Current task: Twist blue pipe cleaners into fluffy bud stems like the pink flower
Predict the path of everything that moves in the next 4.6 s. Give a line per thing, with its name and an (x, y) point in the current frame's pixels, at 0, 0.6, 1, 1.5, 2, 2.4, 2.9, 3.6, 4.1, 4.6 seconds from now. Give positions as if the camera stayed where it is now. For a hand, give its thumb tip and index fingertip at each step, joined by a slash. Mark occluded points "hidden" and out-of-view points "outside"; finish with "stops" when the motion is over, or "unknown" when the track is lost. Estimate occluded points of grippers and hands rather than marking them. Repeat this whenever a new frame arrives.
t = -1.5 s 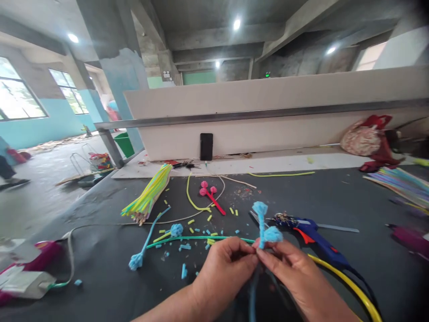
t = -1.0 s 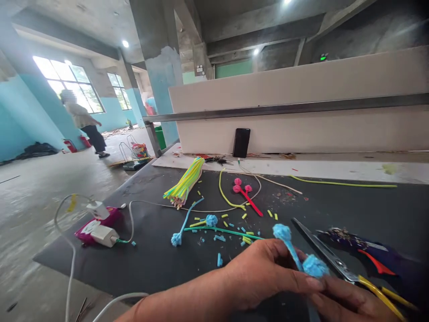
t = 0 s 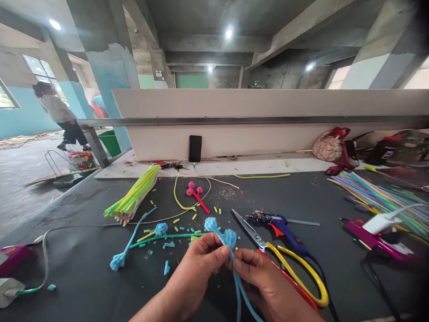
blue pipe cleaner stem with two buds: (230, 254) (231, 258) (239, 249) (239, 250) (243, 252) (240, 253) (240, 262) (241, 262) (240, 259) (244, 263)
left hand: (233, 250)/(231, 250) (231, 248)/(228, 253) (243, 261)/(236, 259) (238, 255)/(232, 265) (242, 265)/(234, 264) (235, 264)/(241, 271) (239, 265)/(233, 277) (238, 270)/(235, 275) (233, 269)/(237, 280) (243, 270)/(240, 277)
right hand: (233, 261)/(233, 269) (232, 263)/(234, 275) (235, 253)/(237, 256) (237, 256)/(233, 259) (240, 252)/(242, 256) (239, 254)/(243, 264) (240, 262)/(242, 270) (241, 257)/(241, 257) (237, 257)/(239, 265) (243, 258)/(243, 266)

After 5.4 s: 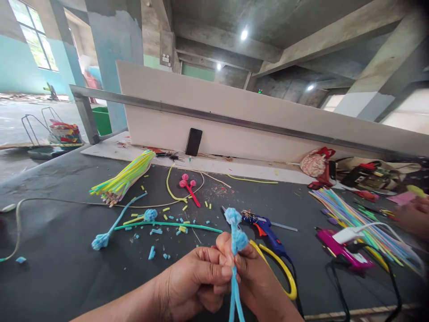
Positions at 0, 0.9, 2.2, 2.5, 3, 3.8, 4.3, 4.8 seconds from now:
blue pipe cleaner stem with two buds: (234, 263) (222, 240) (256, 233) (248, 234) (245, 234) (244, 238) (248, 248) (249, 236)
left hand: (233, 272)/(223, 281) (220, 246)/(221, 256) (246, 246)/(252, 244) (238, 249)/(242, 249) (237, 236)/(234, 248) (242, 241)/(235, 252) (241, 255)/(243, 257) (233, 246)/(241, 249)
right hand: (236, 259)/(233, 265) (219, 248)/(221, 256) (256, 232)/(252, 236) (246, 235)/(243, 240) (241, 236)/(240, 247) (242, 235)/(240, 238) (245, 241)/(249, 250) (248, 232)/(250, 247)

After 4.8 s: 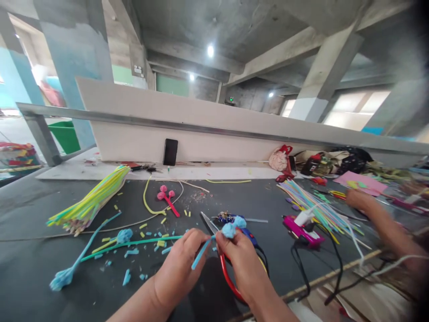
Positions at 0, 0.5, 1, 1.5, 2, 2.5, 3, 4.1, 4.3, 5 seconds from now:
blue pipe cleaner stem with two buds: (219, 234) (217, 237) (215, 239) (213, 256) (210, 237) (216, 236) (213, 244) (216, 240) (216, 241) (216, 249)
left hand: (205, 247)/(212, 248) (206, 242)/(209, 242) (206, 242)/(209, 250) (211, 259)/(213, 264) (204, 237)/(204, 244) (207, 238)/(208, 252) (211, 242)/(217, 259) (208, 252)/(213, 253) (209, 252)/(214, 257) (211, 250)/(213, 259)
right hand: (217, 231)/(221, 244) (219, 232)/(219, 240) (214, 237)/(215, 243) (212, 253)/(213, 261) (210, 237)/(210, 239) (213, 236)/(211, 241) (213, 234)/(212, 243) (214, 240)/(211, 245) (213, 240)/(210, 240) (212, 242)/(209, 247)

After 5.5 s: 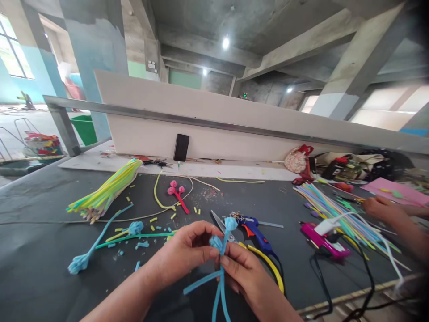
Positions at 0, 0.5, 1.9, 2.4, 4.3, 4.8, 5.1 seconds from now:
blue pipe cleaner stem with two buds: (222, 255) (231, 245) (232, 245) (225, 249) (230, 252) (229, 251) (235, 240)
blue pipe cleaner stem with one bud: (97, 242) (97, 242) (97, 242) (97, 242) (98, 245) (165, 202) (222, 248)
left hand: (222, 254)/(221, 238) (221, 235)/(216, 223) unknown
right hand: (219, 253)/(219, 266) (226, 236)/(227, 250) (233, 235)/(225, 240) (226, 240)/(225, 250) (230, 246)/(225, 257) (229, 244)/(225, 254) (227, 241)/(223, 250)

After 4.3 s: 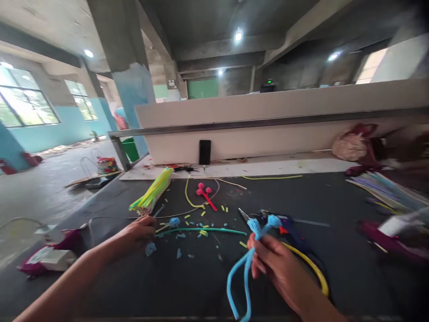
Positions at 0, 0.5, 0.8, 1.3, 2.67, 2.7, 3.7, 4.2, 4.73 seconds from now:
blue pipe cleaner stem with two buds: (255, 245) (255, 245) (261, 236) (258, 233) (264, 237) (265, 237) (266, 240) (260, 236) (247, 241)
blue pipe cleaner stem with one bud: (152, 234) (193, 199) (247, 240) (245, 242) (253, 248) (253, 248) (253, 248) (249, 246) (239, 239)
left hand: (155, 238)/(154, 245) (191, 209)/(190, 207) (250, 236)/(243, 239) (251, 238)/(245, 245) (249, 245)/(244, 251) (248, 244)/(244, 250) (249, 253)/(246, 255) (248, 246)/(247, 254) (243, 240)/(242, 245)
right hand: (255, 239)/(252, 250) (254, 238)/(252, 248) (253, 236)/(251, 245) (250, 239)/(249, 249) (251, 242)/(253, 252) (251, 242)/(253, 252) (252, 246)/(255, 254) (251, 242)/(251, 252) (245, 244)/(246, 251)

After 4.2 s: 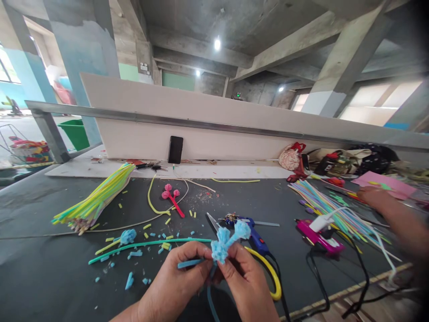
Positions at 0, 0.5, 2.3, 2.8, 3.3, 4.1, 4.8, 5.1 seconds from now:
blue pipe cleaner stem with two buds: (228, 245) (214, 254) (224, 252) (233, 248) (231, 244) (224, 254) (221, 266) (218, 269)
blue pipe cleaner stem with one bud: (217, 259) (208, 253) (216, 253) (200, 252) (206, 262) (182, 248) stops
left hand: (215, 259)/(214, 268) (212, 254)/(209, 258) (211, 293)/(218, 259) (200, 240)/(191, 239) (205, 256)/(208, 240) (216, 267)/(214, 275) (216, 264)/(215, 285) (218, 268)/(213, 289)

